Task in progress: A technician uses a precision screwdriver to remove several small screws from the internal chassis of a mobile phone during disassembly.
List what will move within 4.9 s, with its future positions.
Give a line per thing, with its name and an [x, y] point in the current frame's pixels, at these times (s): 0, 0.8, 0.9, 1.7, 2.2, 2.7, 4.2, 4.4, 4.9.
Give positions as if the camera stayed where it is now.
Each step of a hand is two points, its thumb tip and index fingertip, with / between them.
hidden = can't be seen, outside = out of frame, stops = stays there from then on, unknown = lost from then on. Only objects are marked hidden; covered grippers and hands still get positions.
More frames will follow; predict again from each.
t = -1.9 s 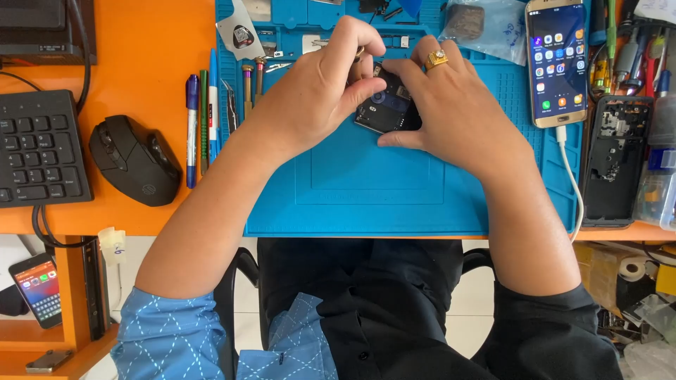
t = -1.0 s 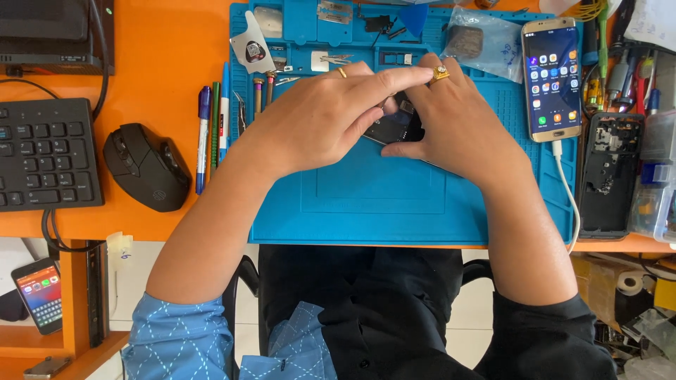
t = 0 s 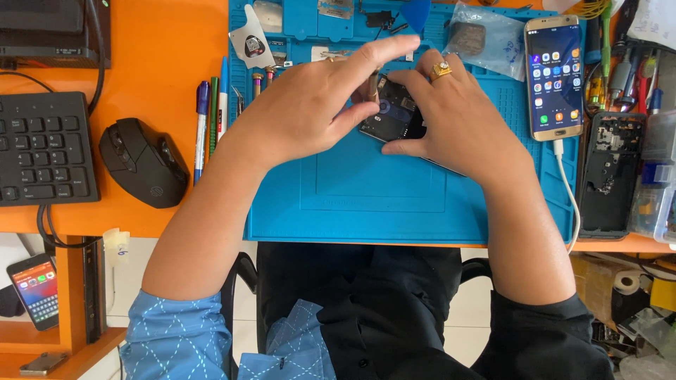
gold precision screwdriver: [373, 82] [331, 36] [328, 35] [345, 39] [346, 39] [343, 34] [376, 88] stops
left hand: [376, 109]/[409, 44] [339, 47]/[339, 37] [339, 45]/[336, 38] [362, 46]/[352, 26] [366, 45]/[349, 23] [362, 43]/[348, 15] [379, 110]/[394, 68] [378, 111]/[392, 67] [379, 116]/[395, 77]
right hand: [385, 153]/[395, 79] [387, 152]/[388, 80] [382, 150]/[383, 83] [358, 120]/[370, 85] [361, 105]/[373, 102] [366, 97]/[377, 106] [373, 150]/[383, 90] [379, 145]/[379, 93] [376, 145]/[380, 97]

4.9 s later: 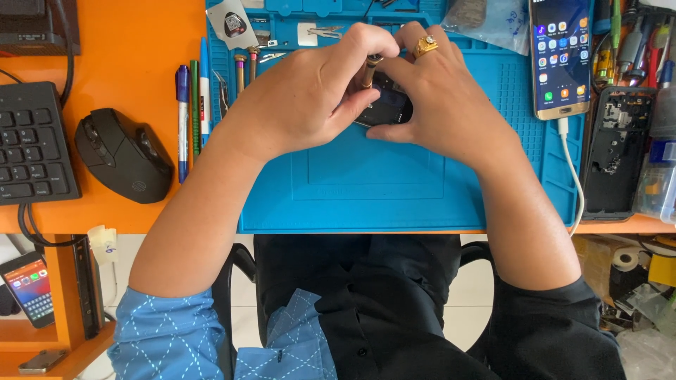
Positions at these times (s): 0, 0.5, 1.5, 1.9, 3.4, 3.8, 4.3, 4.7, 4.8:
black phone with exposed chassis: [404, 106] [401, 106] [405, 108] [404, 107] [410, 105] [409, 110] [421, 28] [454, 31] [458, 32]
gold precision screwdriver: [369, 72] hidden hidden [366, 89] [341, 20] [345, 65] [292, 25] [366, 130] [370, 131]
left hand: [372, 98]/[388, 55] [372, 75]/[398, 65] [401, 107]/[420, 89] [399, 95]/[413, 93] [357, 29]/outside [380, 86]/[382, 59] [345, 16]/[346, 2] [406, 112]/[407, 96] [411, 130]/[410, 107]
right hand: [371, 130]/[374, 78] [371, 137]/[378, 86] [372, 132]/[387, 108] [370, 133]/[378, 96] [373, 145]/[381, 54] [363, 136]/[364, 34] [445, 13]/outside outside outside

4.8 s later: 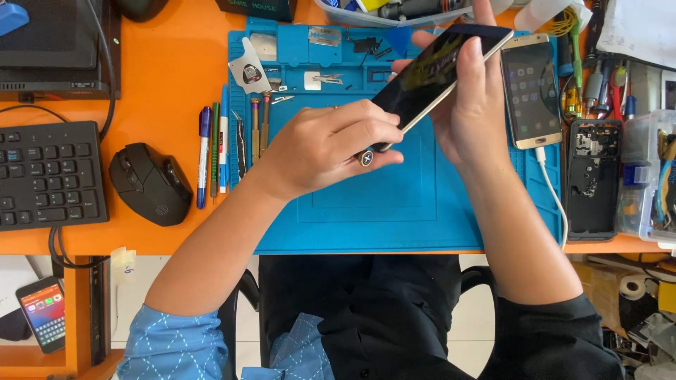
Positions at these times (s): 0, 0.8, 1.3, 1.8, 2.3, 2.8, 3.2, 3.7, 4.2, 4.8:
black phone with exposed chassis: [435, 78] [390, 157] stops
gold precision screwdriver: [365, 158] [288, 51] [300, 58] [308, 65] [325, 77] [324, 74] [332, 80] [336, 105] stops
left hand: [400, 157]/[398, 138] [315, 47]/[307, 51] [325, 56]/[312, 60] [323, 53]/[320, 57] [333, 58]/[331, 63] [337, 58]/[328, 64] [355, 79]/[342, 69] [350, 101]/[347, 100] [348, 95]/[346, 96] [348, 98]/[370, 87]
right hand: [472, 46]/outside [360, 196]/[345, 130] [365, 194]/[347, 128] [369, 196]/[348, 129] [348, 129]/[355, 109] [355, 119]/[361, 116] [358, 116]/[367, 113] [367, 138]/[362, 128] stops

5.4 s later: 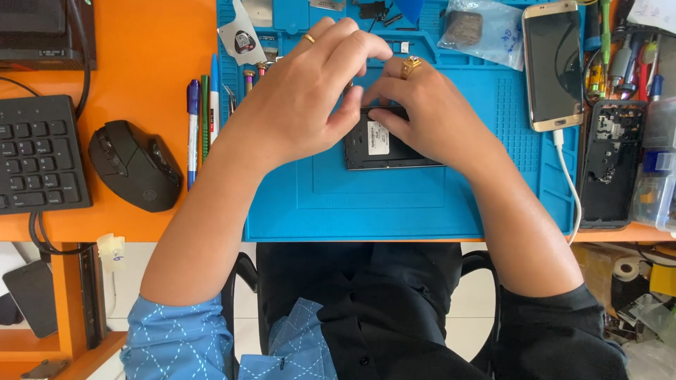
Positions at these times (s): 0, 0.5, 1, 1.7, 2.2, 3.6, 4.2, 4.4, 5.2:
gold precision screwdriver: [349, 87] [345, 83] hidden hidden [324, 46] [335, 50] [337, 49] [337, 48] [332, 62]
left hand: [353, 85]/[380, 59] [363, 90]/[374, 60] [354, 79]/[380, 59] [353, 75]/[377, 45] [334, 46]/[335, 46] [356, 47]/[349, 40] [358, 42]/[343, 26] [357, 44]/[344, 25] [352, 61]/[364, 34]
right hand: [372, 115]/[374, 105] [374, 113]/[377, 104] [371, 114]/[367, 104] [372, 113]/[360, 99] [369, 113]/[353, 77] [370, 97]/[366, 80] [368, 91]/[380, 91] [365, 98]/[373, 85] [371, 175]/[365, 100]

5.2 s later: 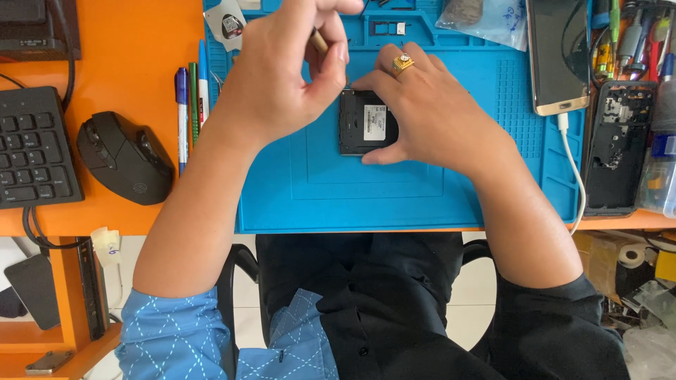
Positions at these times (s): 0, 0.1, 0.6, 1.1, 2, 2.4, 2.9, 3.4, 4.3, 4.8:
gold precision screwdriver: [320, 44] [329, 50] [340, 52] [351, 56] [370, 42] [373, 47] [372, 46] [359, 59] [326, 31] [324, 24]
left hand: [342, 44]/[352, 13] [352, 53]/[361, 23] [360, 55]/[370, 28] [369, 64]/[382, 29] [377, 47]/[390, 22] [389, 51]/[391, 34] [386, 50]/[392, 30] [376, 45]/[384, 19] [334, 5]/outside outside
right hand: [367, 165]/[359, 86] [366, 163]/[360, 85] [365, 167]/[379, 87] [365, 169]/[378, 88] [369, 95]/[377, 90] [367, 93]/[376, 93] [369, 94]/[377, 93] [371, 101]/[376, 88] [373, 92]/[378, 90] [370, 92]/[377, 89]

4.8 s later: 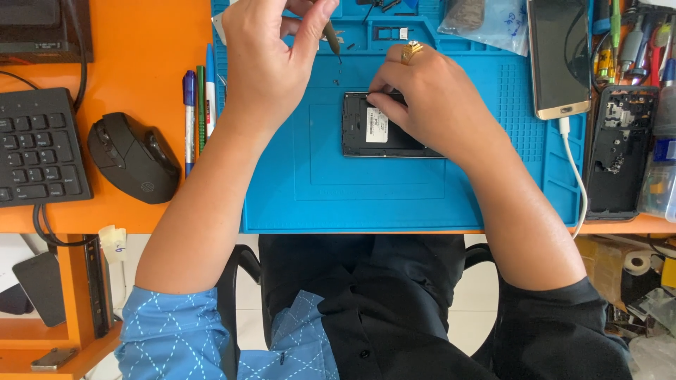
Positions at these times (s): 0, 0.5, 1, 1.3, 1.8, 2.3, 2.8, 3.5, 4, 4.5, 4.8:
gold precision screwdriver: [328, 30] [338, 27] [339, 26] [355, 45] [356, 82] [366, 74] [373, 80] [376, 80] [373, 82] [373, 79] [372, 69]
left hand: [331, 5]/outside [333, 5]/outside [338, 10]/outside [346, 30]/[343, 11] [369, 62]/[372, 50] [379, 74]/[391, 67] [388, 85]/[397, 75] [381, 82]/[404, 76] [381, 83]/[401, 75] [392, 92]/[401, 76] [385, 92]/[404, 57]
right hand: [374, 96]/[380, 93] [366, 78]/[373, 74] [366, 77]/[377, 71] [369, 71]/[377, 66] [381, 96]/[379, 89] [380, 97]/[392, 85] [377, 90]/[396, 89] [375, 92]/[398, 91] [381, 98]/[398, 92] [385, 98]/[398, 96] [379, 96]/[386, 100]

